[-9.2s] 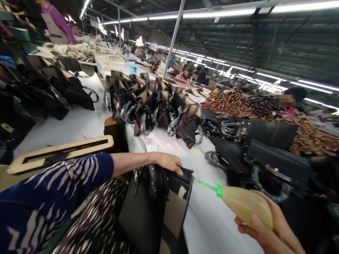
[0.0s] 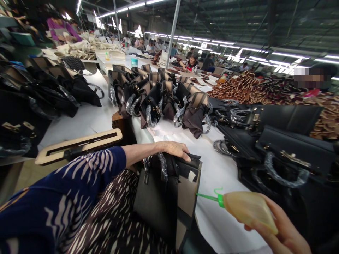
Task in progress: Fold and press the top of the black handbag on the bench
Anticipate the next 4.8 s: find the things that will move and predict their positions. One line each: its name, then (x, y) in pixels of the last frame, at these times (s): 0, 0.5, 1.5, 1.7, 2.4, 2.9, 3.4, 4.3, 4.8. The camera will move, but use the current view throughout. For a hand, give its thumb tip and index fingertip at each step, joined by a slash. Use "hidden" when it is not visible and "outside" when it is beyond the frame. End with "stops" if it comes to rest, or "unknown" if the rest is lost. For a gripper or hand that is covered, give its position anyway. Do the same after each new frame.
black handbag with plastic-wrapped handles: (168, 194) (176, 185) (192, 152) (195, 160) (191, 155) (192, 156) (192, 157) (187, 158) (186, 168)
glue squeeze bottle with green nozzle: (248, 210) (290, 227) (286, 202) (275, 206) (256, 183) (250, 184) (251, 187) (242, 184) (241, 184)
left hand: (190, 162)/(186, 164) (202, 145)/(193, 146) (221, 131)/(218, 130) (215, 150)/(214, 149) (211, 143)/(212, 141) (209, 144)/(208, 142) (207, 145)/(207, 143) (206, 149)/(206, 147) (203, 156)/(203, 152)
right hand: (255, 216)/(257, 197) (307, 240)/(283, 218) (296, 210)/(277, 195) (286, 215)/(269, 198) (262, 188)/(265, 178) (252, 190)/(262, 177) (253, 192)/(262, 179) (244, 187)/(251, 176) (244, 187)/(250, 177)

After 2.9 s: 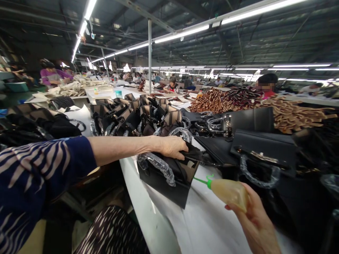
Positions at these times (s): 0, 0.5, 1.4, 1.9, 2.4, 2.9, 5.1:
black handbag with plastic-wrapped handles: (168, 175) (169, 176) (164, 178) (162, 190) (161, 193) (160, 196) (153, 217)
glue squeeze bottle with green nozzle: (229, 193) (230, 196) (223, 195) (223, 196) (223, 198) (223, 198) hidden
left hand: (182, 159)/(182, 157) (181, 160)/(182, 158) (180, 165)/(181, 162) (177, 173)/(177, 168) (176, 175)/(176, 170) (176, 177)/(176, 172) (168, 194)/(171, 187)
right hand: (229, 200)/(239, 183) (229, 203)/(239, 185) (222, 199)/(231, 185) (224, 199)/(231, 186) (224, 199)/(231, 190) (222, 199)/(230, 191) unknown

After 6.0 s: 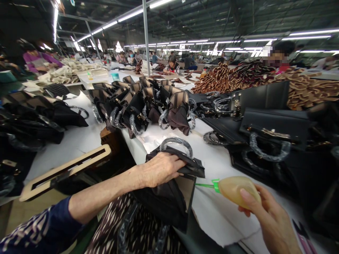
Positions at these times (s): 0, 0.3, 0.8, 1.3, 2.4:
glue squeeze bottle with green nozzle: (238, 191) (240, 192) (237, 196) (242, 205) (239, 202)
right hand: (244, 185)/(243, 186) (246, 185)/(243, 187) (242, 190)/(240, 188) (245, 204)/(242, 197) (243, 201)/(242, 194)

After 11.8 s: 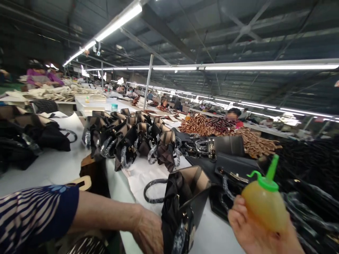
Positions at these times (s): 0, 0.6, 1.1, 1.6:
black handbag with plastic-wrapped handles: (184, 206) (178, 194) (175, 196) (177, 198)
glue squeeze bottle with green nozzle: (264, 203) (227, 166) (226, 169) (227, 172)
left hand: (165, 247)/(162, 251) (135, 212)/(130, 229) (142, 185)/(148, 181) (153, 180)/(151, 184)
right hand: (265, 223)/(248, 202) (229, 165)/(218, 163) (229, 171)/(217, 168) (229, 176)/(217, 172)

